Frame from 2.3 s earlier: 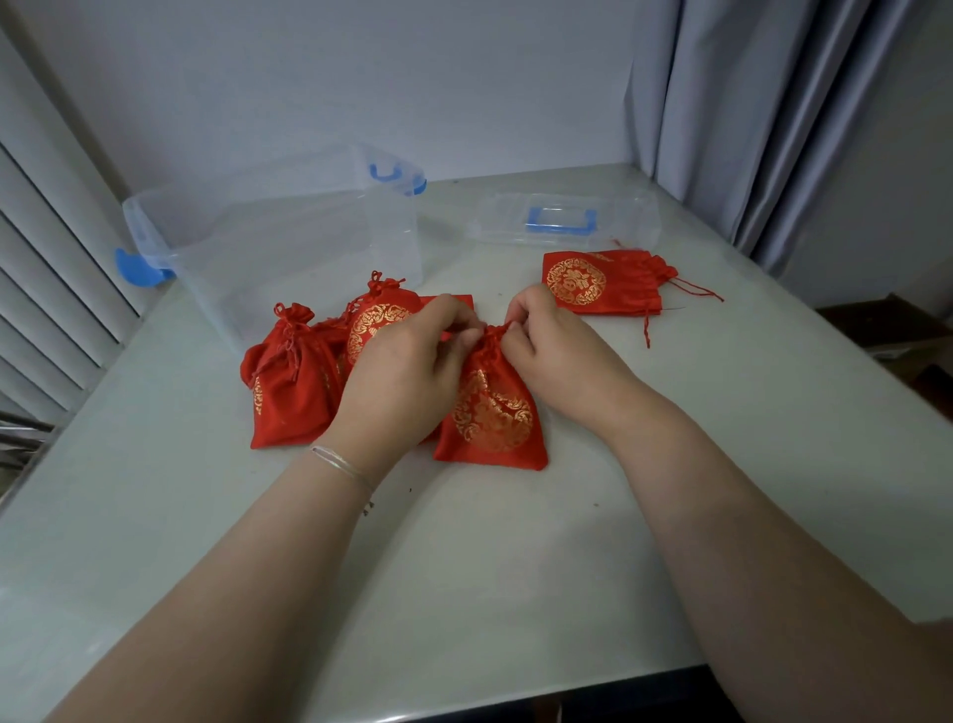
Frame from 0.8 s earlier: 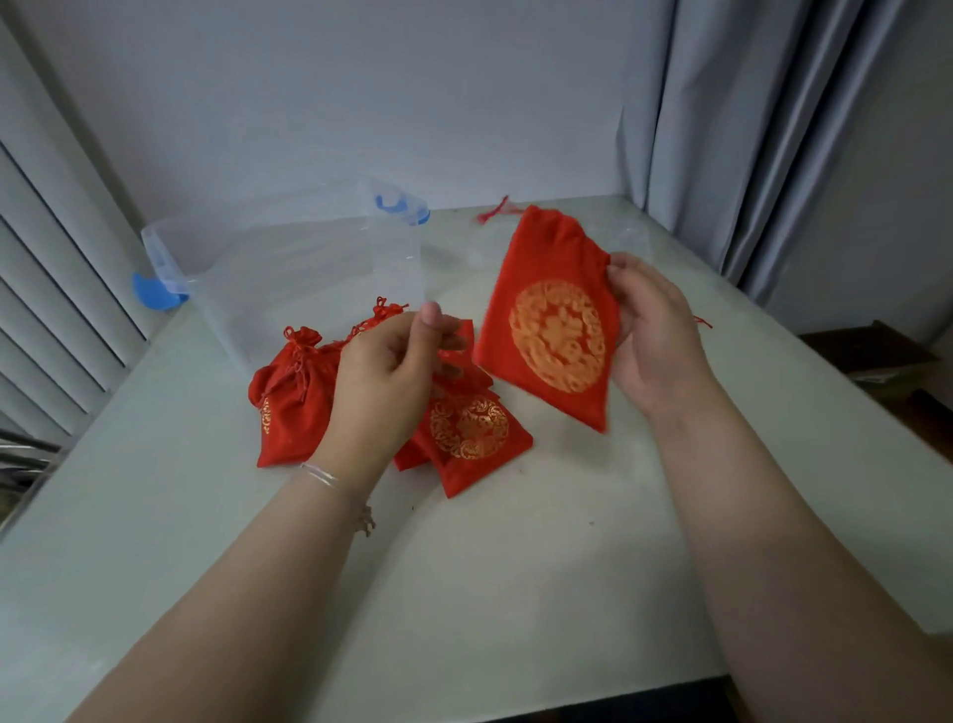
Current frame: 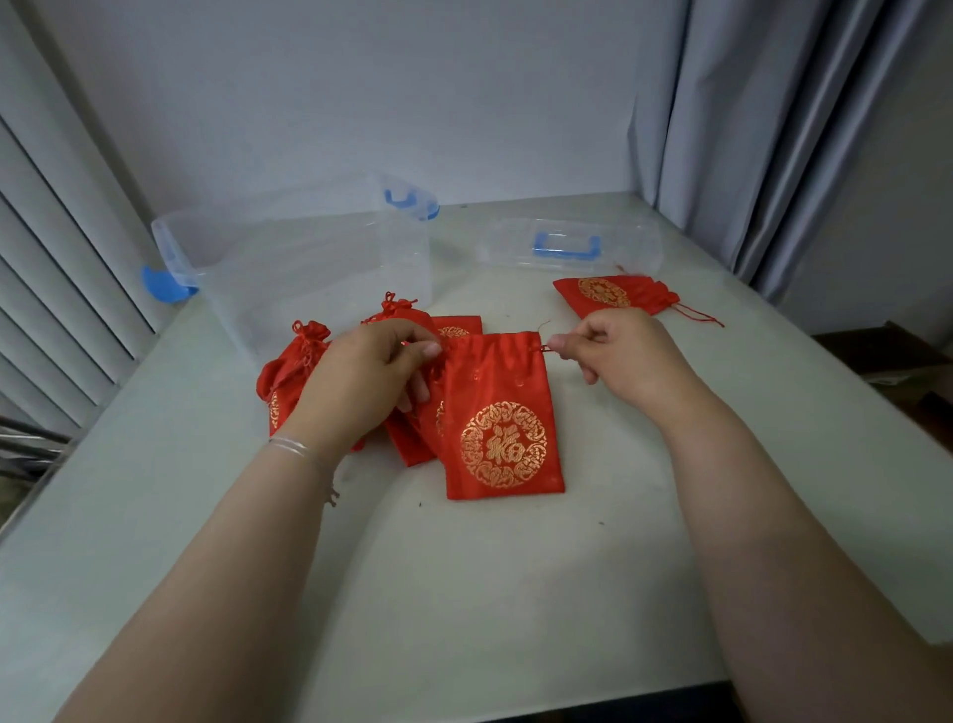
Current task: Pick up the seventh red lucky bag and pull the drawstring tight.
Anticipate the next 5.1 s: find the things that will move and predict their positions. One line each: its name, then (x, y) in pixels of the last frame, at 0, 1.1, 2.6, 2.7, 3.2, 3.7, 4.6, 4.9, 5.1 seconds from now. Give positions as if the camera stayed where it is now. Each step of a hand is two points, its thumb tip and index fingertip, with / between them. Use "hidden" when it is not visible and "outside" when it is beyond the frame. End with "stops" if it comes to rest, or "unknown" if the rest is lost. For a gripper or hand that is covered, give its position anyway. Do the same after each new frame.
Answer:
red lucky bag with gold emblem: (500, 417) (513, 433) (455, 464) (447, 468) (452, 475) (461, 457) (469, 454) (455, 442) (459, 441)
left hand: (431, 339)/(441, 354) (491, 329)/(499, 351) (469, 384)/(503, 297) (468, 383)/(498, 303) (486, 392)/(495, 368) (476, 370)/(479, 364) (465, 371)/(480, 359) (466, 342)/(476, 333) (469, 344)/(478, 339)
right hand: (546, 332)/(566, 358) (480, 352)/(485, 348) (501, 321)/(465, 345) (504, 320)/(485, 369) (516, 311)/(482, 347) (527, 310)/(509, 336) (497, 359)/(482, 349) stops

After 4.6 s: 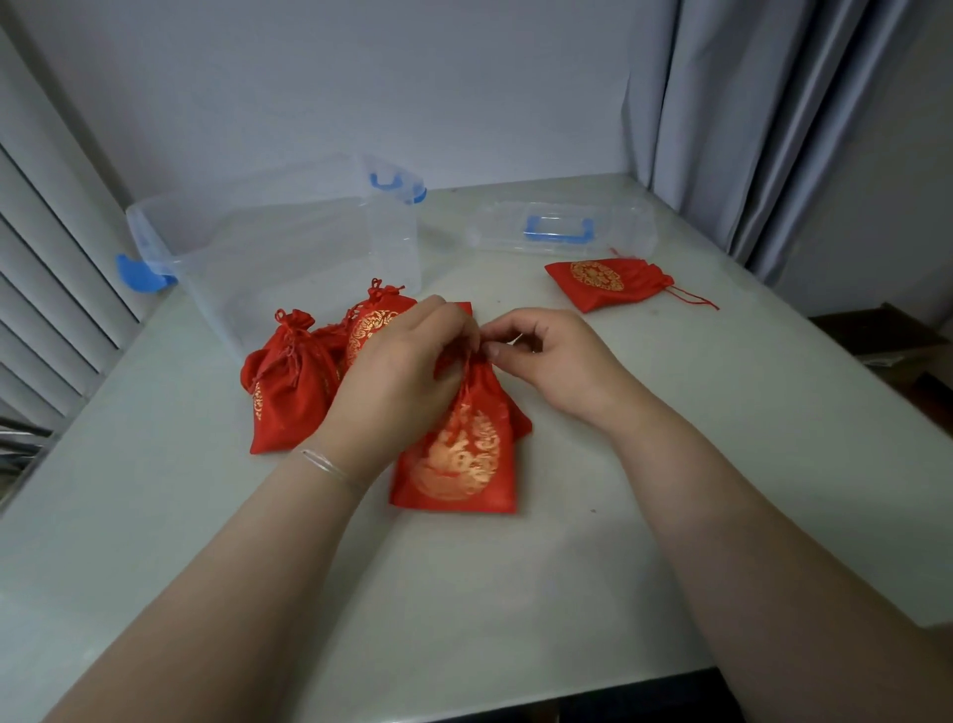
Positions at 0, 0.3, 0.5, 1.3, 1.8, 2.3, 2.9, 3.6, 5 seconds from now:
red lucky bag with gold emblem: (459, 443) (444, 431) (448, 430) (503, 430) (464, 441) (435, 453) (413, 449) (454, 445) (450, 421)
left hand: (451, 358)/(467, 346) (452, 329)/(463, 319) (455, 331)/(465, 325) (467, 338)/(485, 357) (470, 329)/(446, 327) (455, 325)/(456, 370) (481, 374)/(479, 361) (459, 346)/(468, 342) (471, 350)/(478, 341)
right hand: (486, 346)/(470, 335) (484, 339)/(468, 327) (482, 346)/(469, 328) (507, 329)/(509, 335) (487, 341)/(484, 340) (467, 344)/(460, 338) (467, 347)/(454, 346) (482, 327)/(496, 344) (485, 353)/(469, 347)

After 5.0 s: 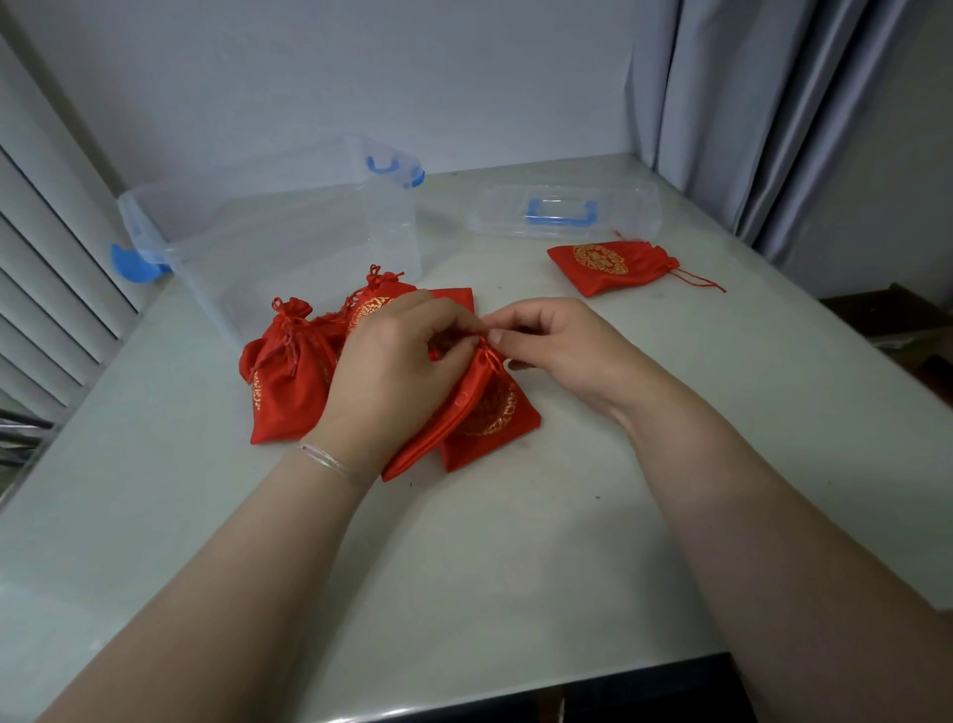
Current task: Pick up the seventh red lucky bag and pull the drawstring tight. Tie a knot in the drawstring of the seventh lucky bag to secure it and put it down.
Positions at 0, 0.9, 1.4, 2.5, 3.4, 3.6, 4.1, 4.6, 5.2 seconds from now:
red lucky bag with gold emblem: (451, 408) (465, 412) (487, 346) (488, 333) stops
red lucky bag with gold emblem: (609, 265) (609, 265) (609, 265) (590, 270) (522, 223) (460, 310) (473, 381) (480, 379) (475, 392)
left hand: (472, 336)/(479, 327) (471, 333)/(468, 330) (461, 298)/(429, 276) (463, 325)/(444, 297) (432, 281)/(452, 296) (407, 256)/(420, 340) (412, 286)/(452, 290) (363, 291)/(398, 305) (368, 282)/(401, 302)
right hand: (486, 339)/(470, 333) (507, 325)/(507, 328) (557, 292)/(549, 283) (596, 258)/(626, 274) (563, 197)/(577, 206) (497, 276)/(516, 268) (500, 293)/(487, 289) (618, 290)/(590, 279) (489, 301)/(474, 313)

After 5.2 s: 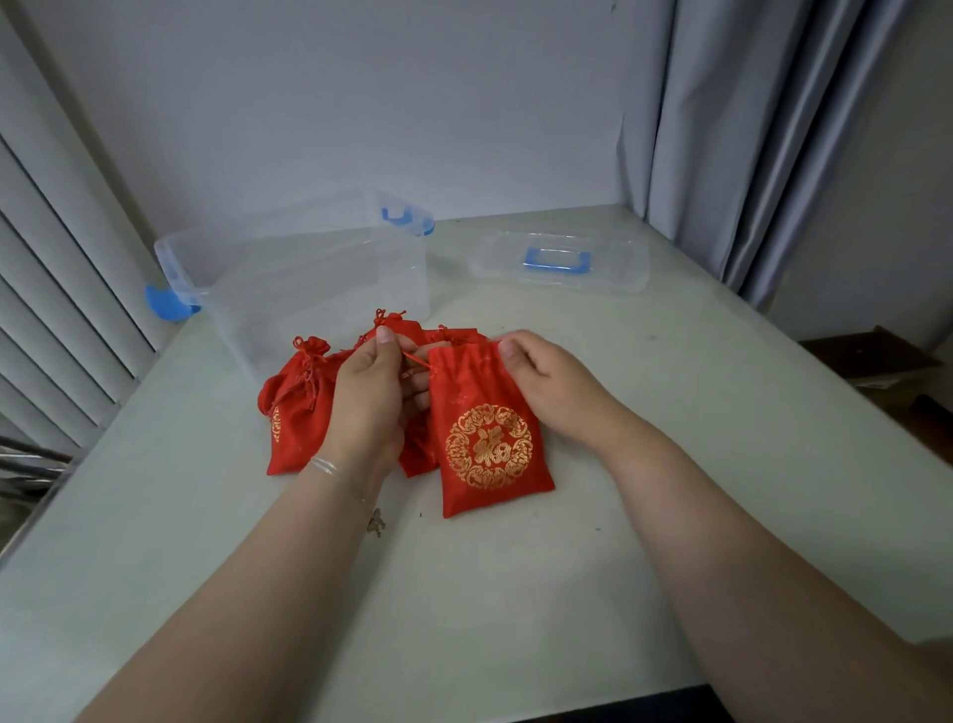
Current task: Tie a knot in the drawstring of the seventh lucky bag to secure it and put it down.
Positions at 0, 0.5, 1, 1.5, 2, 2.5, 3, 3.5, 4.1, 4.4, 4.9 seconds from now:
red lucky bag with gold emblem: (487, 428) (483, 421) (492, 448) (496, 464) (466, 404) (476, 395) (484, 391) (516, 428) (532, 448) (466, 450) (489, 449)
left hand: (386, 325)/(415, 344) (336, 334)/(374, 344) (369, 295)/(402, 316) (508, 357)/(488, 296) (487, 397)/(504, 327) (488, 375)/(482, 347) (489, 353)/(472, 355) (475, 344)/(484, 350) (493, 387)/(491, 370) (462, 366)/(475, 350) (475, 361)/(490, 356)
right hand: (496, 343)/(482, 354) (509, 340)/(564, 365) (523, 322)/(543, 312) (467, 353)/(445, 358) (513, 321)/(493, 358) (534, 311)/(522, 347) (539, 314)/(533, 346) (520, 333)/(522, 355) (501, 381)/(477, 363) (496, 381)/(488, 367) (505, 357)/(490, 356)

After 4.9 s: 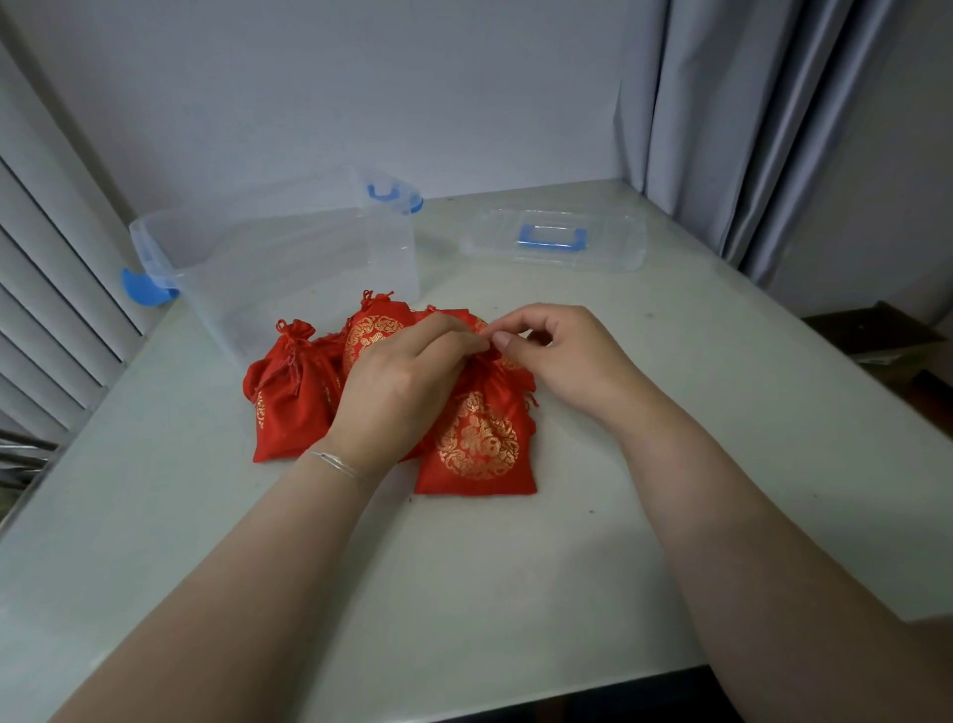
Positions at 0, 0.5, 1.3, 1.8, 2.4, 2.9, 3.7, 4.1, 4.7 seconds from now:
red lucky bag with gold emblem: (478, 432) (478, 440) (490, 435) (510, 441) (437, 450) (435, 450) (444, 453) (453, 449) (477, 437)
left hand: (462, 341)/(478, 336) (473, 346)/(484, 347) (474, 344)/(486, 360) (486, 359)/(503, 370) (436, 314)/(457, 341) (452, 328)/(452, 356) (482, 371)/(479, 374) (476, 363)/(483, 356) (471, 368)/(468, 355)
right hand: (494, 337)/(478, 336) (492, 360)/(488, 347) (509, 335)/(511, 350) (498, 344)/(497, 365) (470, 369)/(472, 382) (473, 359)/(473, 355) (472, 347)/(455, 351) (478, 350)/(481, 361) (479, 329)/(471, 346)

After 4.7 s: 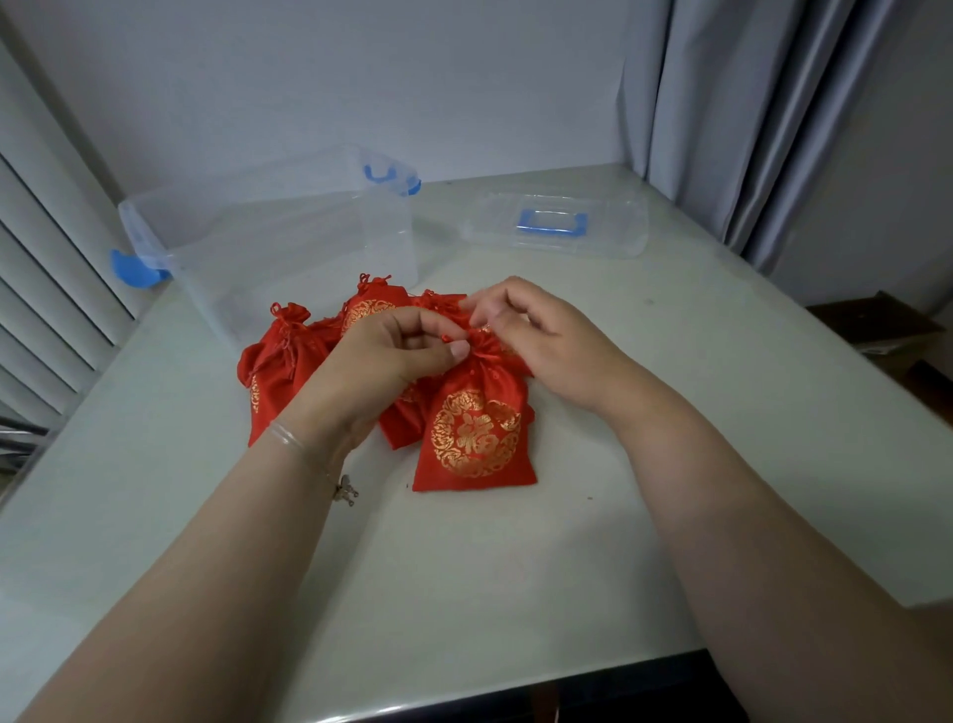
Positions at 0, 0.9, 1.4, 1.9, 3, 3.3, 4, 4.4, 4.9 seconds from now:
red lucky bag with gold emblem: (476, 422) (487, 412) (484, 425) (489, 434) (466, 426) (468, 416) (510, 337) (482, 410) (479, 408)
left hand: (470, 352)/(468, 339) (479, 335)/(478, 318) (470, 349)/(478, 334) (461, 364)/(471, 361) (476, 335)/(474, 336) (460, 337)/(457, 334) (405, 286)/(400, 299) (372, 304)/(368, 290) (313, 245)/(276, 188)
right hand: (479, 313)/(470, 329) (472, 312)/(445, 332) (472, 309)/(488, 342) (459, 334)/(480, 344) (498, 338)/(495, 341) (505, 336)/(508, 334) (508, 299)/(499, 294) (426, 399)/(454, 279) (430, 396)/(439, 371)

